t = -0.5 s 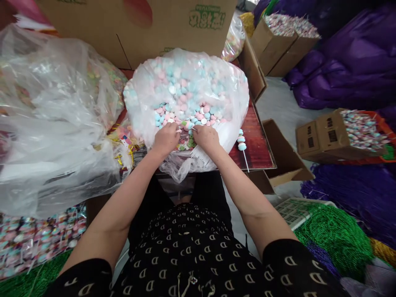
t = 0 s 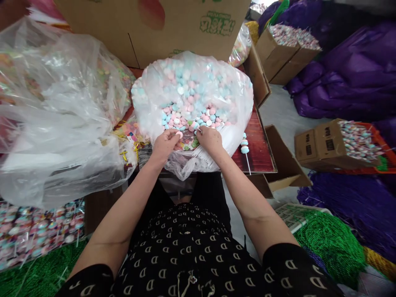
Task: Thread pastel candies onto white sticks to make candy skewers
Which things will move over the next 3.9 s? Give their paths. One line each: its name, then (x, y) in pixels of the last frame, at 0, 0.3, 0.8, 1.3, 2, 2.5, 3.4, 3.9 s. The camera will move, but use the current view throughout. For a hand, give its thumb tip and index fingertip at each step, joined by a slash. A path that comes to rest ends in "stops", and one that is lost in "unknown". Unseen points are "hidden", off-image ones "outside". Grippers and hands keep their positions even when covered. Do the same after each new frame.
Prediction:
white stick with pastel candies: (197, 128) (200, 128) (199, 135) (198, 133) (204, 135) (200, 147) (200, 156) (197, 156)
green gummy candy: hidden (195, 120) (194, 126) (196, 124) (202, 125) (197, 140) (197, 152) (194, 150)
pink and white round candy: (179, 134) (183, 136) (188, 137) stops
left hand: (182, 134)/(180, 133) (185, 135)/(185, 134) (189, 136)/(189, 134) (190, 141)/(188, 138) (195, 143)/(191, 140) (191, 138)/(187, 138) (191, 144)/(190, 138) (189, 143)/(189, 138)
right hand: (199, 131)/(198, 132) (195, 132)/(194, 137) (191, 140)/(192, 143) (192, 137)/(192, 142) (193, 141)/(191, 141) (198, 153)/(191, 154) (203, 164)/(203, 175) (197, 161)/(190, 164)

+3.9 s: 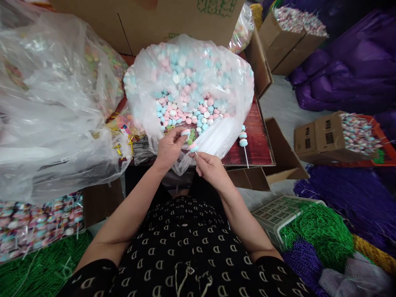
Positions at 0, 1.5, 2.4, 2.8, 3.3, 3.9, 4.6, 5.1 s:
white stick with pastel candies: (194, 149) (193, 147) (205, 138) (205, 140) (198, 143) (187, 145) (188, 144) (186, 146)
green gummy candy: (191, 143) hidden (204, 131) (203, 134) (196, 137) (184, 140) (186, 139) hidden
pink and white round candy: (186, 132) (192, 138) (203, 127) (202, 130) (196, 133) (182, 136) (184, 135) (181, 138)
left hand: (186, 136)/(186, 131) (190, 132)/(198, 137) (175, 137)/(178, 136) (173, 137)/(174, 138) (166, 136)/(169, 136) (176, 128)/(172, 127) (181, 135)/(179, 133) (175, 126)/(169, 125)
right hand: (194, 154)/(187, 157) (187, 152)/(188, 163) (205, 144)/(199, 145) (204, 147)/(197, 147) (198, 150)/(192, 151) (188, 152)/(181, 155) (186, 149)/(181, 154) (186, 155)/(181, 157)

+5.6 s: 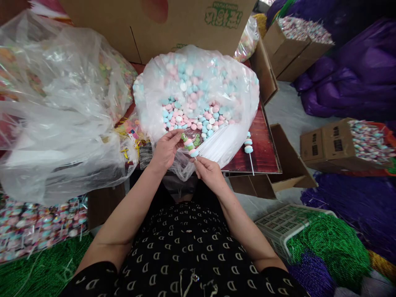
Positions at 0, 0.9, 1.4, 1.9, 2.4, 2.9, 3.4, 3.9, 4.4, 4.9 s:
white stick with pastel candies: (193, 152) (191, 151) (192, 152) (197, 143) (211, 141) (201, 129) (207, 129) (205, 130) (196, 151) (197, 153)
pink and white round candy: (189, 143) (186, 142) (190, 144) (194, 134) (210, 133) (198, 122) (206, 119) (204, 121) (193, 145) (193, 147)
green gummy candy: (184, 136) hidden hidden (193, 130) (209, 128) (196, 117) (205, 114) (202, 115) (190, 141) (190, 143)
left hand: (185, 133)/(182, 131) (184, 129)/(185, 130) (185, 129)/(192, 139) (185, 124)/(196, 129) (178, 128)/(179, 127) (191, 131)/(189, 126) (195, 136)/(194, 132) (199, 140)/(197, 144) (190, 130)/(191, 134) (186, 131)/(187, 130)
right hand: (192, 160)/(187, 163) (191, 160)/(185, 161) (193, 159)/(191, 164) (199, 151)/(196, 158) (212, 149)/(208, 155) (196, 137)/(197, 144) (196, 138)/(200, 142) (198, 137)/(196, 141) (198, 161)/(192, 164) (199, 163)/(195, 172)

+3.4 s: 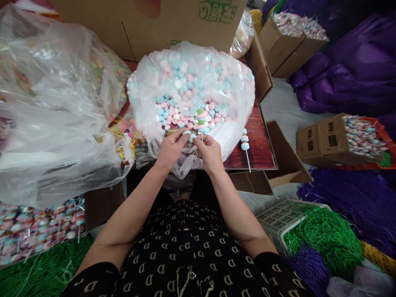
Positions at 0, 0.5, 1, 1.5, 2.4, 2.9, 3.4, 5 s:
white stick with pastel candies: (202, 127) (201, 128) (193, 150) (193, 151) (194, 151) (193, 152) (193, 152) (187, 148)
pink and white round candy: (201, 117) (199, 119) (189, 143) (190, 145) (190, 145) (189, 146) (189, 146) (184, 142)
green gummy candy: (200, 111) (198, 113) (187, 139) (186, 141) (187, 142) (186, 142) (185, 143) (181, 138)
blue and white round candy: (189, 135) (189, 138) (183, 133) (182, 134) (182, 135) (183, 137) (180, 135) (177, 134)
left hand: (191, 134)/(190, 131) (195, 139)/(193, 143) (186, 128)/(187, 133) (182, 129)/(183, 128) (184, 133)/(184, 130) (184, 137)/(184, 131) (182, 136)/(181, 129) (171, 125)/(184, 124)
right hand: (192, 136)/(196, 140) (194, 135)/(192, 139) (194, 160)/(189, 163) (195, 161)/(192, 170) (195, 161)/(193, 170) (194, 161)/(191, 171) (194, 162)/(195, 175) (190, 158)/(186, 159)

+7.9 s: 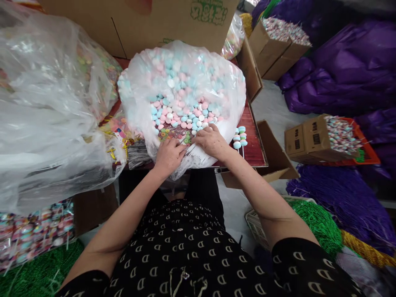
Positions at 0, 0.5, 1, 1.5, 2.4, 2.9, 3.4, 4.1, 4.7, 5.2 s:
thin white stick: hidden hidden (186, 146) (189, 149) (171, 159) (184, 145) (186, 146) (178, 145) (186, 142) (186, 145)
yellow gummy candy: hidden hidden hidden hidden hidden hidden hidden (170, 135) (186, 143) (185, 144)
left hand: (184, 150)/(186, 148) (183, 150)/(185, 149) (184, 142)/(184, 134) (189, 145)/(187, 146) (152, 143)/(152, 143) (156, 139)/(158, 138) (156, 136)/(156, 141) (169, 136)/(167, 136) (167, 134)/(172, 134) (164, 134)/(166, 135)
right hand: (196, 140)/(193, 143) (196, 136)/(191, 140) (188, 146)/(184, 149) (186, 149)/(182, 152) (175, 164)/(169, 161) (185, 151)/(178, 147) (186, 153)/(179, 149) (178, 152)/(170, 149) (183, 146)/(180, 151) (183, 150)/(177, 150)

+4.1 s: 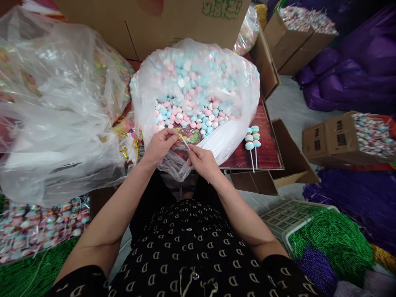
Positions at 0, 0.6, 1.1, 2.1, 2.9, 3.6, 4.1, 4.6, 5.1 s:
thin white stick: (187, 145) (196, 143) (195, 145) (194, 147) (193, 135) (200, 136) (202, 139) (205, 139) (200, 137)
yellow gummy candy: (179, 135) (196, 143) (194, 144) (184, 138) hidden hidden hidden hidden hidden
pink and blue round candy: hidden hidden hidden hidden (173, 119) (189, 139) stops
left hand: (179, 136)/(177, 136) (177, 134)/(181, 134) (173, 133)/(175, 135) (180, 128)/(181, 130) (173, 123)/(172, 118) (189, 140)/(190, 133) (189, 140)/(183, 139) (190, 139)/(184, 139) (192, 139)/(190, 138)
right hand: (188, 152)/(179, 149) (192, 146)/(189, 151) (193, 150)/(186, 150) (195, 153)/(187, 152) (194, 142)/(188, 137) (189, 139)/(186, 136) (193, 140)/(189, 135) (192, 138)/(190, 137) (195, 141)/(191, 135)

